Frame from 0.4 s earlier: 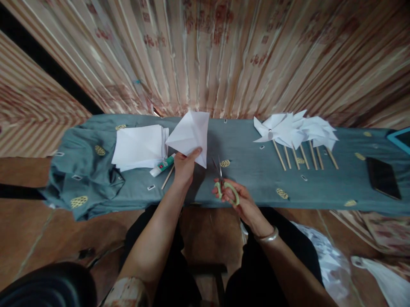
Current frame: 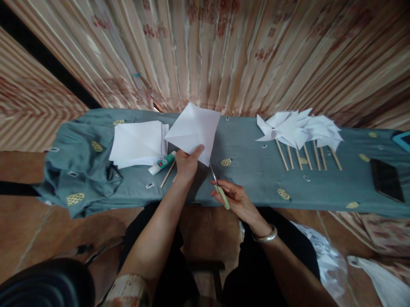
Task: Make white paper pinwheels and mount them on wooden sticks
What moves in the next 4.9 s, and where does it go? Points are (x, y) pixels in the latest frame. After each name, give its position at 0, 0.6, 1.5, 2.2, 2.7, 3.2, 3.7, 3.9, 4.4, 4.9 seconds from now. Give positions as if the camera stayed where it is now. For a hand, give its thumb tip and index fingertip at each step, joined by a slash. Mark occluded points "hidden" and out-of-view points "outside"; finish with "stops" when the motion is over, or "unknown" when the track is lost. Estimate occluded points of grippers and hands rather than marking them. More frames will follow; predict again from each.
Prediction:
creased white paper square: (195, 133) (203, 134) (206, 136) (207, 134) (208, 134) (208, 135) (214, 138) (214, 138) (215, 138) (218, 140)
scissors with pale green handles: (217, 185) (219, 183) (223, 180) (223, 179) stops
left hand: (205, 145)/(200, 144) (210, 148)/(206, 147) (212, 154)/(208, 160) (212, 155)/(209, 161) (212, 155)/(209, 159) (212, 155)/(208, 159) (216, 159)/(212, 164) (216, 158)/(212, 163) (216, 158)/(212, 161) (218, 160)/(214, 162)
right hand: (213, 196)/(209, 185) (217, 189)/(211, 182) (224, 184)/(215, 181) stops

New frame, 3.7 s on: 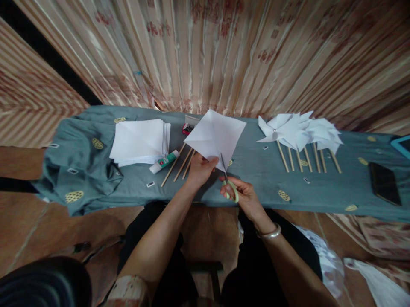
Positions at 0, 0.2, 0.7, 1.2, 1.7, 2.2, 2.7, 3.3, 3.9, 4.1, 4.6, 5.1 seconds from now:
creased white paper square: (216, 138) (216, 138) (217, 138) (220, 140) (221, 141) (221, 141) (222, 142) (223, 144) (223, 145) stops
left hand: (218, 158)/(214, 164) (218, 158)/(213, 163) (218, 158)/(214, 161) (220, 160)/(216, 162) (221, 162)/(217, 165) (222, 162)/(217, 166) (222, 164)/(219, 168) stops
right hand: (224, 186)/(218, 181) (224, 186)/(218, 180) (222, 187)/(219, 181) (224, 186)/(219, 181) (224, 185)/(221, 182) (224, 184)/(225, 178) stops

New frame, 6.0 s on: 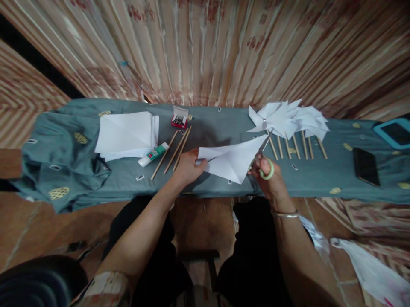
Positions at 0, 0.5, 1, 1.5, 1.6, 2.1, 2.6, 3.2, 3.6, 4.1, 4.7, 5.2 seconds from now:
creased white paper square: (232, 159) (234, 150) (218, 148) (199, 128) (200, 129) (204, 130) (206, 132) (206, 132) (204, 132) (203, 131) (203, 132) (207, 134)
scissors with pale green handles: (262, 157) (254, 161) (241, 161) (222, 179) (219, 180) (219, 178) (219, 177) stops
left hand: (205, 161)/(209, 159) (203, 145)/(206, 146) (207, 146)/(204, 143) (188, 133)/(186, 131) (190, 133)/(188, 132) (193, 136)/(192, 134) (194, 137)/(195, 136) (194, 137)/(193, 135) (192, 137)/(192, 136) (193, 136)/(191, 135) (192, 135)/(190, 135) (197, 137)/(194, 137)
right hand: (261, 161)/(251, 161) (243, 157)/(250, 162) (234, 156)/(235, 162) (218, 188)/(212, 186) (217, 187)/(212, 187) (215, 184)/(209, 184) (215, 183)/(209, 183) (213, 184)/(210, 183) (211, 185)/(209, 182) (210, 185)/(209, 182) (209, 186)/(210, 182) (211, 183)/(210, 181)

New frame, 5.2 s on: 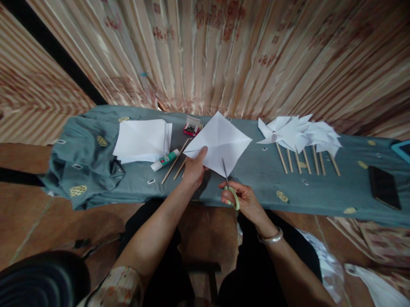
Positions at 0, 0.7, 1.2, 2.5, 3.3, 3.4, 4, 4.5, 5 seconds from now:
creased white paper square: (219, 143) (219, 144) (221, 145) (224, 150) (225, 151) (225, 151) (224, 150) (223, 158) (232, 178)
scissors with pale green handles: (228, 184) (228, 184) (229, 184) (230, 182) (230, 182) (230, 182) (227, 183) (281, 176) (264, 172)
left hand: (209, 146)/(206, 145) (210, 147)/(206, 146) (211, 148)/(208, 147) (215, 152)/(210, 149) (215, 153)/(211, 149) (215, 153)/(210, 149) (214, 152)/(209, 148) (213, 155)/(210, 153) (225, 171)/(222, 169)
right hand: (221, 193)/(219, 189) (220, 193)/(220, 189) (221, 191)/(220, 188) (220, 191)/(221, 190) (220, 191)/(223, 192) (219, 191)/(223, 191) (219, 191)/(220, 192) (271, 181)/(264, 175) (249, 181)/(252, 173)

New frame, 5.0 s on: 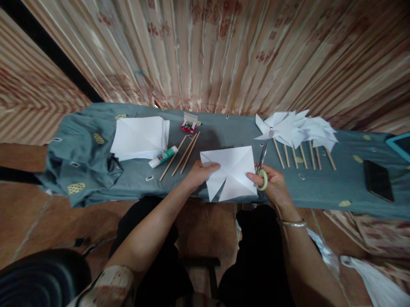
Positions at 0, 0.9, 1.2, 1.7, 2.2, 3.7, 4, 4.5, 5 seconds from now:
creased white paper square: (229, 173) (222, 159) (207, 147) (198, 137) (202, 139) (201, 140) (202, 140) (205, 140) (209, 142)
scissors with pale green handles: (261, 167) (246, 163) (235, 170) (231, 184) (230, 184) (229, 184) stops
left hand: (222, 167)/(220, 165) (224, 166)/(220, 156) (209, 156)/(202, 143) (202, 147)/(191, 135) (207, 149)/(199, 137) (206, 150)/(199, 138) (206, 150)/(200, 138) (208, 149)/(198, 138) (209, 153)/(202, 141)
right hand: (245, 176)/(249, 168) (232, 167)/(238, 162) (224, 176)/(226, 174) (224, 192)/(229, 190) (223, 190)/(223, 190) stops

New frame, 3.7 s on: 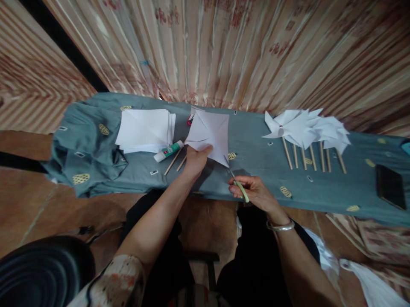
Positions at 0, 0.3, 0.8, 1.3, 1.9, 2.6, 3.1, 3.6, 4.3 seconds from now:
creased white paper square: (209, 136) (209, 136) (213, 135) (217, 137) (218, 139) (221, 141) (225, 144) stops
left hand: (214, 146)/(206, 133) (214, 146)/(207, 134) (215, 145)/(206, 133) (217, 149)/(209, 137) (217, 151)/(210, 137) (219, 152)/(212, 141) (222, 154)/(217, 140) (223, 156)/(217, 143) (223, 157)/(218, 144)

